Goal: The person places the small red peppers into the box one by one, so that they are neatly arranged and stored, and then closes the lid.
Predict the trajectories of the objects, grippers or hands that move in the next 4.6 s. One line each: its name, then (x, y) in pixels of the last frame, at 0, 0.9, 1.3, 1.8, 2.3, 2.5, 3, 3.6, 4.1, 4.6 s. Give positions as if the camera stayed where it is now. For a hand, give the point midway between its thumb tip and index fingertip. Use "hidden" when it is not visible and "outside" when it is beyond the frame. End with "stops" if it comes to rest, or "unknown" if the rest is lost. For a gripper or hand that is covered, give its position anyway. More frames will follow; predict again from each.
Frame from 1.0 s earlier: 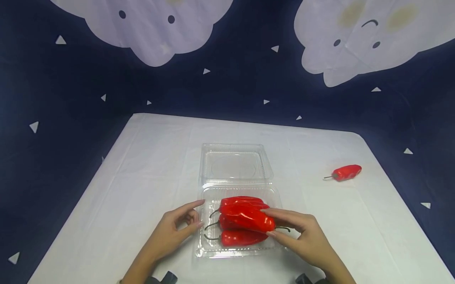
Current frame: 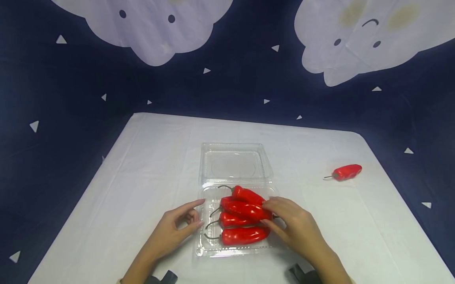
plump red pepper: (347, 172) (347, 172) (347, 172) (347, 172) (347, 172) (347, 172) (347, 172) (345, 171) (341, 169) (338, 167)
right hand: (263, 215) (275, 201) (298, 187) (333, 177) (343, 183) (346, 183) (343, 180) (339, 173) (340, 174) (339, 177)

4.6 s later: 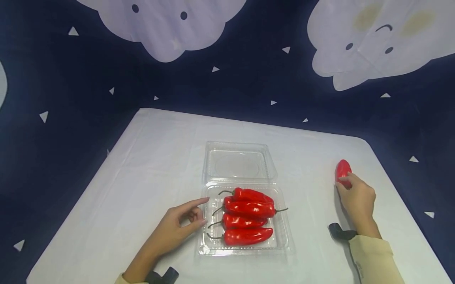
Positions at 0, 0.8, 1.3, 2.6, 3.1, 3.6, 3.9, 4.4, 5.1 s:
long red pepper: (252, 209) (252, 209) (252, 209) (252, 209) (252, 209) (252, 209) (252, 209) (252, 209) (242, 208)
plump red pepper: (343, 173) (334, 169) (311, 174) (251, 220) (246, 231) (244, 227) stops
right hand: (342, 182) (339, 176) (319, 187) (266, 235) (263, 242) (259, 237) (262, 233) (289, 209) (269, 217)

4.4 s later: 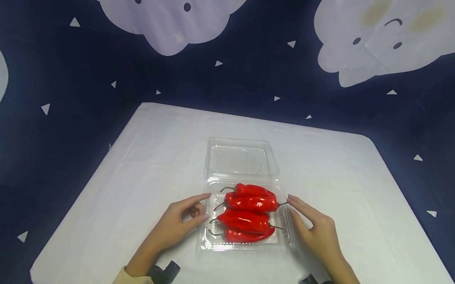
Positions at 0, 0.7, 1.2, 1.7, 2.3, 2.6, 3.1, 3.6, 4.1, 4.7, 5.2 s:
long red pepper: (255, 204) (244, 205) stops
clear plastic clamshell box: (245, 194) (245, 194) (245, 194) (245, 194) (243, 194) (244, 192) (246, 185) (248, 183) (249, 194) (250, 209) (246, 210)
left hand: (210, 207) (210, 207) (210, 208) (210, 208) (210, 206) (210, 205) (210, 205) (209, 206) (209, 205) (207, 205) (203, 198)
right hand: (291, 206) (271, 214) (298, 180) (293, 168) (278, 170) (278, 169) (282, 168) (286, 172) (288, 182) (290, 191) (292, 198)

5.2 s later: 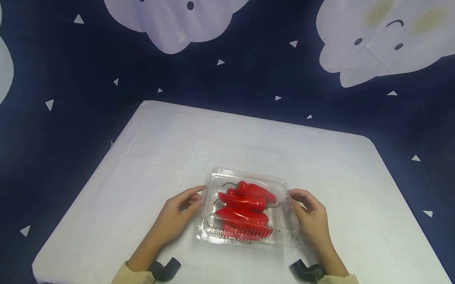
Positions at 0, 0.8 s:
right hand: (291, 196) (294, 206)

